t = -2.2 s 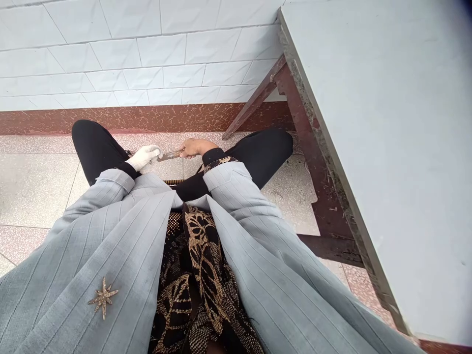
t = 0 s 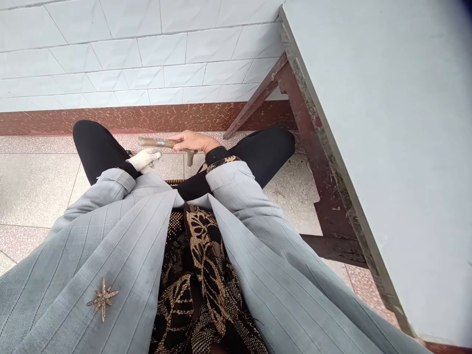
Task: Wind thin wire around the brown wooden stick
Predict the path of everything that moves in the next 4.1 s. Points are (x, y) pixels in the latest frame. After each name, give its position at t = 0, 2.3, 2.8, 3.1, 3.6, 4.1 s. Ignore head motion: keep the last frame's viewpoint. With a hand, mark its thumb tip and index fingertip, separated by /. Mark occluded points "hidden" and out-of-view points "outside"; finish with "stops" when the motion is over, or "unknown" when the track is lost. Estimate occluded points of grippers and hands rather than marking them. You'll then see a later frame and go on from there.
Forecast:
brown wooden stick: (169, 144) (179, 126) (167, 154) (165, 134) (177, 142) (168, 146)
small spool of thin wire: (156, 157) (157, 142) (142, 137) (157, 152) (160, 154) hidden
left hand: (164, 153)/(160, 159) (158, 142)/(161, 146) (146, 136)/(148, 140) (163, 151)/(160, 155) (163, 156)/(162, 159) unknown
right hand: (174, 151)/(164, 145) (182, 135)/(177, 126) (176, 157)/(164, 152) (171, 144)/(163, 136) (181, 147)/(177, 144) (175, 151)/(166, 146)

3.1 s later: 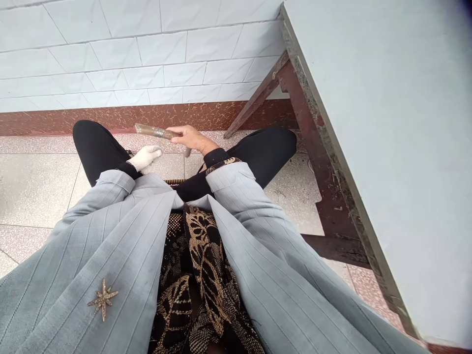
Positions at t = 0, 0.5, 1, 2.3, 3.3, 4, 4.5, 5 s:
brown wooden stick: (165, 134) (177, 141) (168, 147) (168, 152) (166, 143) (197, 132) (209, 104) (202, 131)
small spool of thin wire: (157, 152) (160, 154) hidden (148, 142) hidden (177, 145) (179, 139) (168, 119)
right hand: (171, 144)/(163, 136) (181, 146)/(177, 144) (175, 151)/(166, 146) (174, 154)/(164, 150) (174, 146)/(163, 144) (198, 146)/(190, 140) (208, 120)/(204, 118) (204, 140)/(192, 133)

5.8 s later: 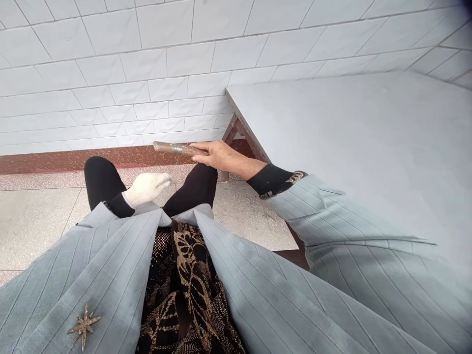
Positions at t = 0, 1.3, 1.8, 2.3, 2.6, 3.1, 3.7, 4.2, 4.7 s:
brown wooden stick: (192, 150) (192, 156) (188, 166) (187, 162) (190, 159) (192, 169) (188, 165) (192, 154) (192, 178)
small spool of thin wire: (167, 183) (175, 187) (166, 152) (171, 183) (180, 189) (169, 171) (170, 178) (175, 192) (163, 159)
left hand: (167, 181)/(169, 184) (174, 186)/(172, 189) (163, 153)/(167, 158) (177, 177)/(176, 186) (180, 189)/(181, 196) (168, 171)/(169, 174) (174, 177)/(173, 182) (175, 192)/(174, 197) (158, 158)/(163, 162)
right hand: (191, 159)/(183, 150) (194, 164)/(185, 159) (192, 174)/(180, 165) (192, 170)/(179, 162) (192, 168)/(183, 159) (194, 176)/(183, 170) (193, 174)/(179, 167) (194, 163)/(189, 161) (197, 185)/(184, 181)

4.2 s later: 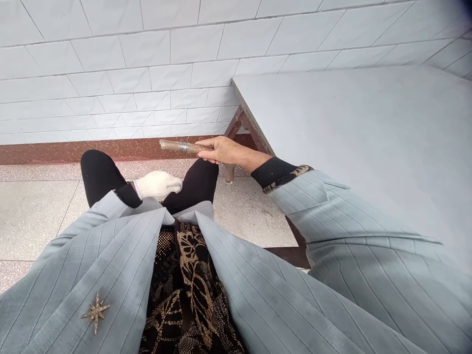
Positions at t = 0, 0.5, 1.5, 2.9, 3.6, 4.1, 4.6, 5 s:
brown wooden stick: (196, 148) (195, 173) (196, 159) (197, 158) (195, 152) (197, 158) (198, 176) (195, 156)
small spool of thin wire: (178, 187) (166, 154) (174, 171) (175, 173) (178, 182) (176, 178) (172, 165) (173, 176)
left hand: (178, 187)/(176, 192) (161, 153)/(166, 157) (173, 171)/(173, 173) (176, 173)/(176, 175) (180, 182)/(179, 189) (176, 179)/(176, 183) (172, 165)/(175, 169) (176, 176)/(175, 182)
right hand: (198, 158)/(193, 156) (200, 180)/(186, 177) (196, 168)/(205, 169) (198, 166)/(204, 166) (194, 162)/(206, 161) (197, 166)/(201, 166) (201, 186)/(207, 184) (196, 167)/(207, 166)

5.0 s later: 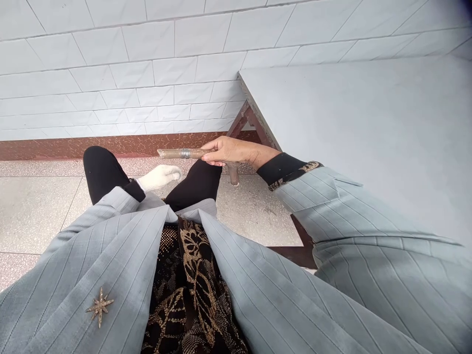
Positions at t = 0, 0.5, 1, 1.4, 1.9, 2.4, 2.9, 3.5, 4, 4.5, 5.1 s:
brown wooden stick: (198, 153) (200, 157) (201, 174) (200, 146) (201, 153) (201, 174) (199, 141) (200, 158) (200, 173) (197, 144) (200, 154)
small spool of thin wire: (176, 174) (180, 178) (180, 169) (177, 180) (178, 181) (172, 159) (175, 172) (176, 174) (171, 163) (175, 173) (176, 174)
left hand: (179, 174)/(178, 180) (182, 179)/(179, 185) (181, 170)/(181, 173) (179, 179)/(178, 185) (178, 182)/(177, 187) (171, 159)/(174, 162) (176, 171)/(177, 177) (178, 174)/(177, 178) (170, 164)/(174, 167) (178, 171)/(178, 177) (177, 175)/(176, 179)
right hand: (199, 165)/(210, 163) (201, 167)/(205, 166) (205, 183)/(212, 180) (198, 154)/(208, 156) (199, 162)/(206, 161) (205, 183)/(205, 183) (197, 154)/(202, 156) (202, 165)/(201, 165) (203, 182)/(202, 181) (197, 157)/(199, 158) (200, 163)/(201, 162)

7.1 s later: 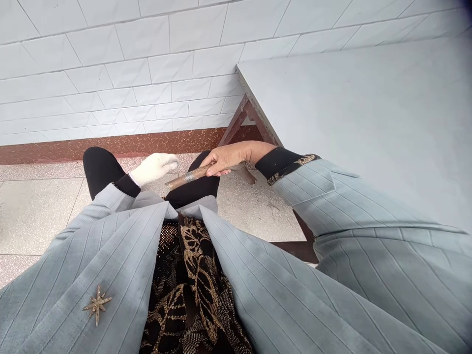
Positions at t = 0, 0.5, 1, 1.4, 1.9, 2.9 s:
brown wooden stick: (201, 172) (198, 143) (200, 159) (200, 173) (196, 146) (200, 173)
small spool of thin wire: (174, 164) (178, 176) (175, 172) (176, 162) (174, 170) (175, 167)
left hand: (175, 164)/(177, 168) (180, 176)/(179, 183) (177, 172)/(176, 177) (176, 162)/(178, 165) (178, 170)/(178, 177) (178, 167)/(177, 172)
right hand: (206, 181)/(208, 180) (194, 150)/(202, 154) (201, 166)/(201, 165) (203, 181)/(206, 180) (195, 157)/(198, 159) (204, 180)/(202, 179)

